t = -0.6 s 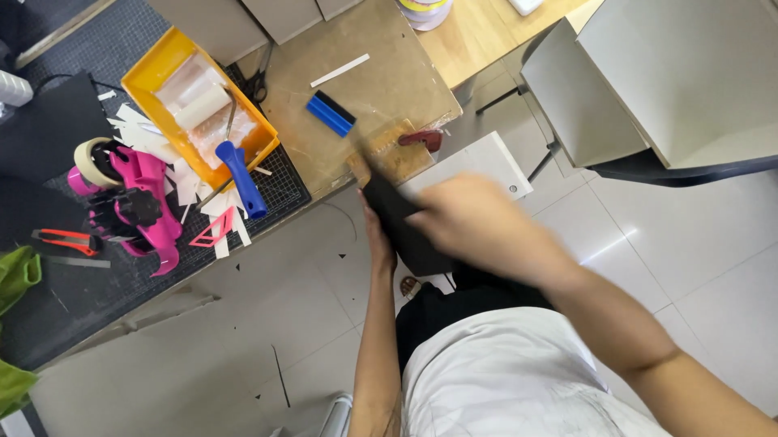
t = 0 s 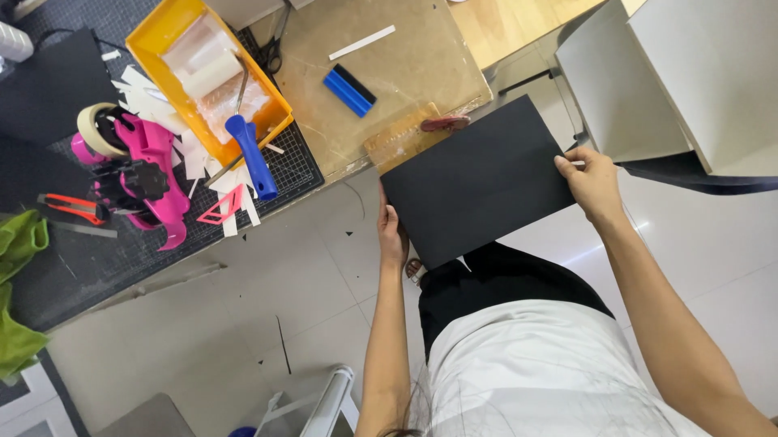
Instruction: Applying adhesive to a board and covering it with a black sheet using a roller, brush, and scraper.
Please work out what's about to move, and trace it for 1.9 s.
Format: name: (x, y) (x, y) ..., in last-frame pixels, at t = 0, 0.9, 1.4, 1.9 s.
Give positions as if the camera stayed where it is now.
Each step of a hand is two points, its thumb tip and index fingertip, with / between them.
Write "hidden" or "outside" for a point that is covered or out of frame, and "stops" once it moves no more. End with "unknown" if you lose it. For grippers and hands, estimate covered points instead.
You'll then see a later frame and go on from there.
left hand: (388, 202)/(382, 180) (398, 203)/(377, 181) (417, 197)/(385, 174) (445, 188)/(402, 173)

